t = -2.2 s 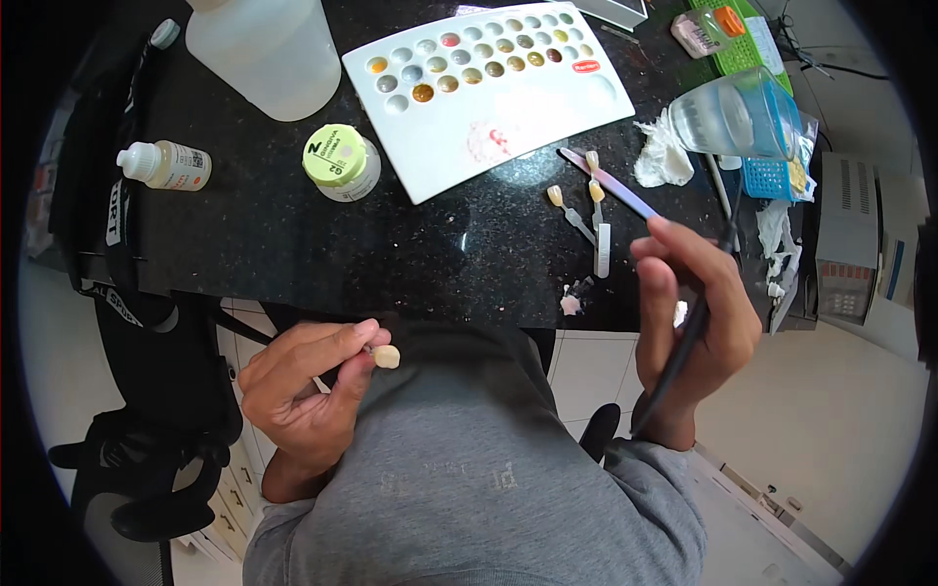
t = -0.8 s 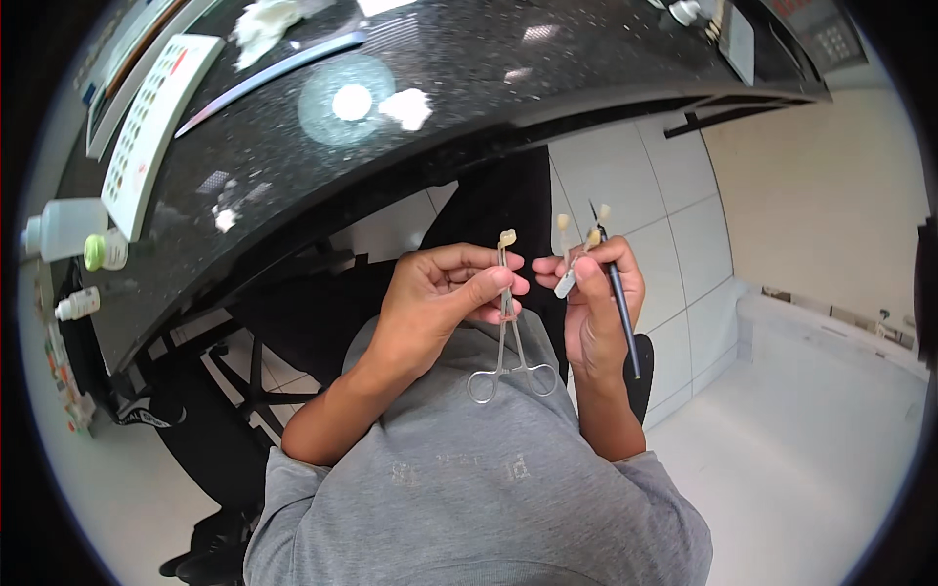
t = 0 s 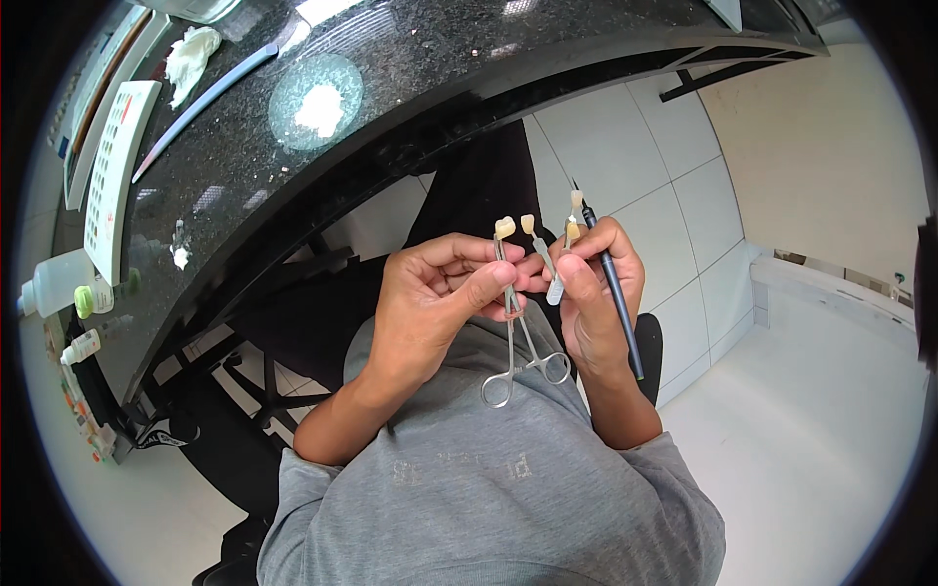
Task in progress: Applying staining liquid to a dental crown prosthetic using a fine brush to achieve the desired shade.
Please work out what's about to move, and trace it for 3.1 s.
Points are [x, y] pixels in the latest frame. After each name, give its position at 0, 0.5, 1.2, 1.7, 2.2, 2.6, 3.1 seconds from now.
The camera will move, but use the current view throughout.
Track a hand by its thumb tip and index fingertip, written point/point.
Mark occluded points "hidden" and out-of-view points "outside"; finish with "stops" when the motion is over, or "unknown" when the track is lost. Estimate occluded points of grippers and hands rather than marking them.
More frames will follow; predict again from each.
dental crown clamped in metal forceps: [504, 229] [491, 227] [482, 231] [477, 238] [460, 255] [264, 327] [187, 352]
fine black-handled brush: [611, 281] [606, 281] [596, 279] [594, 282] [610, 314] [258, 161] [268, 14]
bunch of tooth shade guide tabs: [558, 256] [548, 252] [540, 256] [535, 260] [551, 276] [213, 181] [192, 176]
left hand: [508, 266]/[517, 250] [493, 261]/[504, 252] [483, 265]/[493, 255] [477, 270]/[488, 263] [456, 295]/[462, 273] [281, 354]/[292, 328] [194, 375]/[212, 343]
right hand: [568, 255]/[576, 256] [550, 259]/[565, 255] [543, 265]/[561, 260] [540, 271]/[558, 265] [534, 281]/[563, 268] [216, 182]/[208, 152] [249, 49]/[225, 34]

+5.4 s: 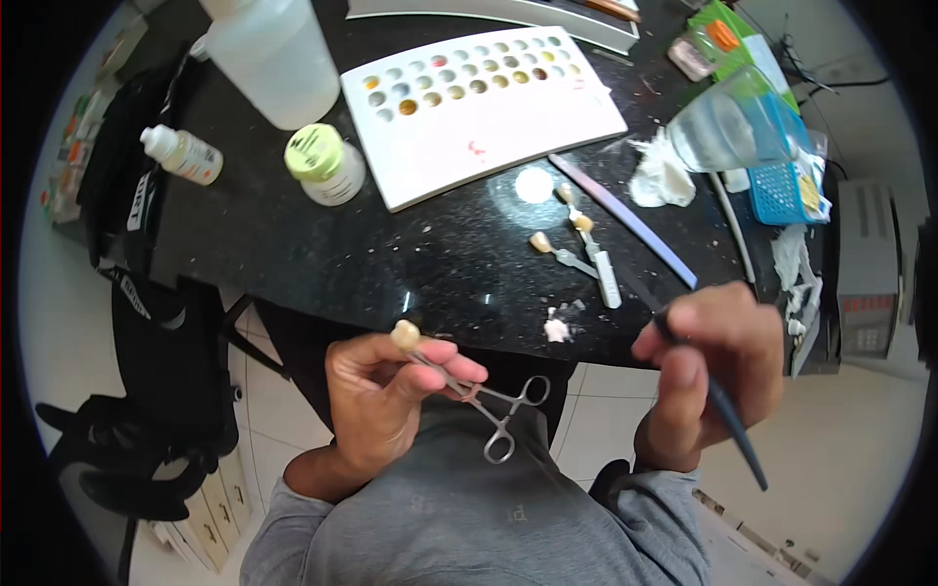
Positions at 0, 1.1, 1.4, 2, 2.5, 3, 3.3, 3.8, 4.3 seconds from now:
dental crown clamped in metal forceps: [406, 335] [380, 392] [379, 398] [378, 399] [382, 396] [373, 353] [377, 322] stops
fine black-handled brush: [701, 375] outside outside outside outside outside [503, 390] [470, 413] [463, 409]
left hand: [435, 377]/[453, 350] [387, 389]/[413, 377] [389, 395]/[415, 380] [391, 401]/[410, 383] [385, 387]/[417, 381] [385, 384]/[398, 359] [388, 363]/[411, 337] [389, 363]/[406, 340] [393, 362]/[404, 347]
right hand: [660, 348]/[685, 311] [455, 25]/[481, 42] [469, 39]/[486, 53] [476, 47]/[490, 62] [474, 43]/[489, 55] [521, 14]/[562, 26] [449, 407]/[489, 347] [430, 412]/[449, 374] [416, 406]/[451, 373]

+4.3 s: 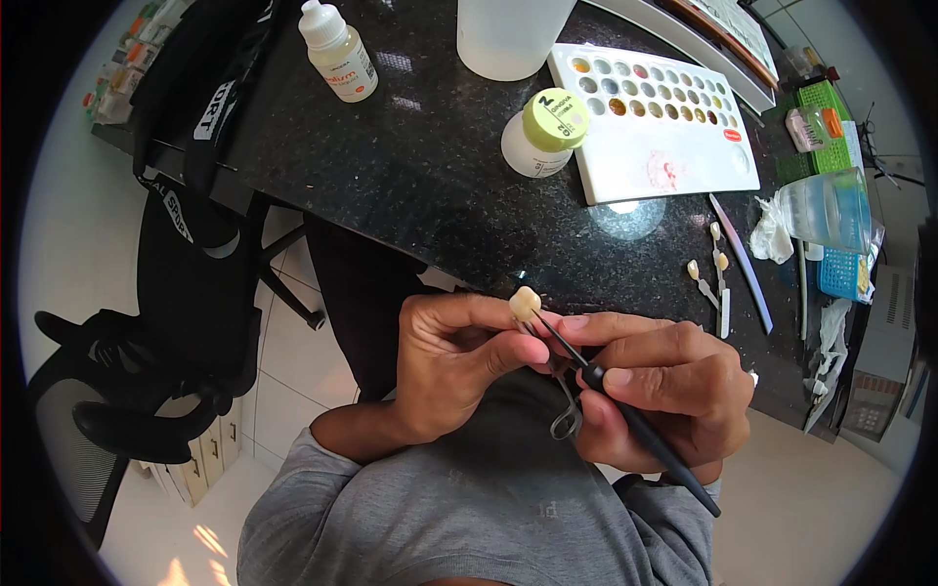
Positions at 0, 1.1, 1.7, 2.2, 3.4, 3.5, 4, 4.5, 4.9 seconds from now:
dental crown clamped in metal forceps: [525, 305] [516, 303] [567, 335] [556, 327] [542, 333] [542, 332] [520, 290] stops
fine black-handled brush: [624, 407] [637, 415] [719, 400] [682, 412] [658, 415] [659, 418] [649, 411] [635, 405] [647, 412]
left hand: [530, 349]/[539, 335] [529, 347]/[544, 324] [539, 357]/[543, 321] [543, 356]/[539, 319] [531, 353]/[536, 314] [532, 354]/[534, 315] [508, 341]/[533, 320] stops
right hand: [567, 398]/[624, 373] [595, 404]/[646, 379] [653, 390]/[690, 360] [630, 405]/[677, 388] [608, 396]/[645, 393] [601, 398]/[644, 399] [580, 405]/[640, 387] [572, 390]/[629, 384] [588, 396]/[639, 389]

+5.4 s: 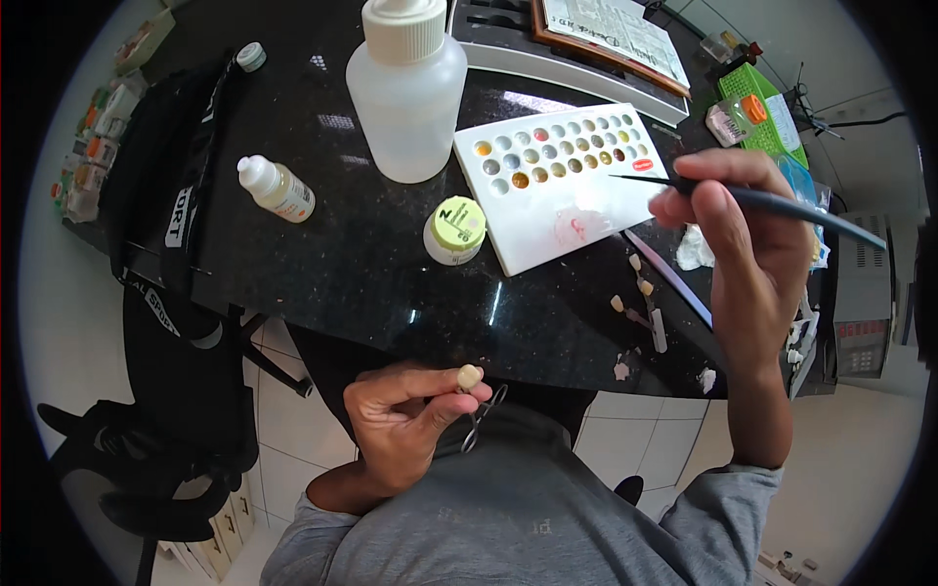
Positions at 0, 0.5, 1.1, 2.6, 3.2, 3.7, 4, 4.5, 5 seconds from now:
dental crown clamped in metal forceps: [469, 378] [477, 418] [474, 421] [491, 378] stops
fine black-handled brush: [747, 196] [649, 96] [652, 100] [617, 437] [604, 439] stops
left hand: [472, 405]/[469, 379] [481, 423]/[480, 397] [479, 421]/[478, 404] [489, 394]/[477, 374] [485, 398]/[482, 366] [487, 393]/[475, 372] stops
right hand: [701, 188]/[681, 159] [595, 120]/[593, 134] [593, 135]/[590, 142] [566, 429]/[604, 414] [544, 433]/[577, 416] [544, 432]/[575, 414] [542, 436]/[575, 419] [541, 436]/[573, 418] [542, 428]/[576, 412]

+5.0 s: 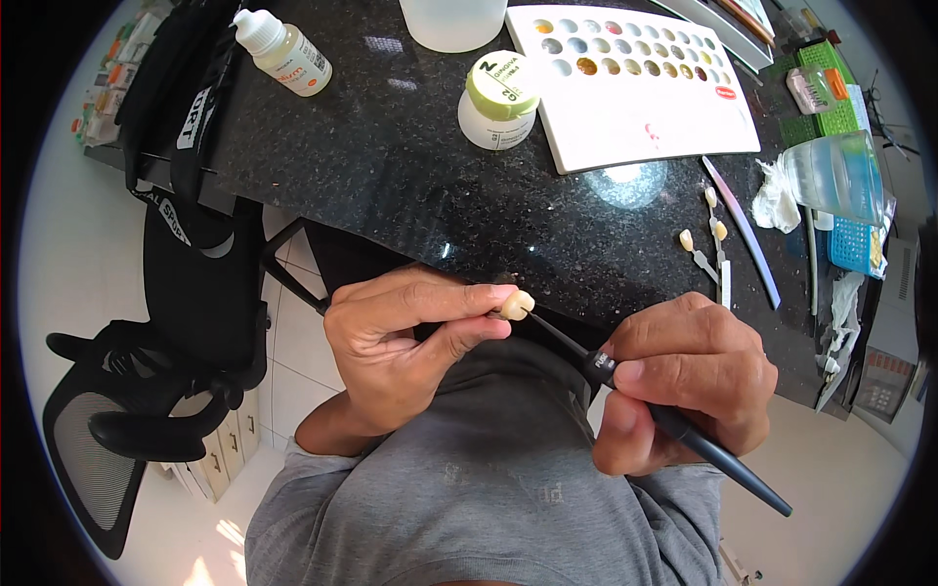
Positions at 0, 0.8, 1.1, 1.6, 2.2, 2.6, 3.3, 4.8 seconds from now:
dental crown clamped in metal forceps: [516, 304] [516, 304] [512, 302] [514, 348] [511, 361] [511, 359] [527, 314] [531, 320]
fine black-handled brush: [655, 407] [756, 369] [859, 179] [757, 27] [755, 36] [753, 33] [707, 396] [643, 416]
right hand: [578, 379]/[627, 365] [730, 410]/[742, 298] [821, 147]/[795, 99] [674, 15]/[681, 41] [677, 28]/[681, 56] [677, 22]/[682, 56] [680, 411]/[719, 369] [585, 402]/[631, 395]

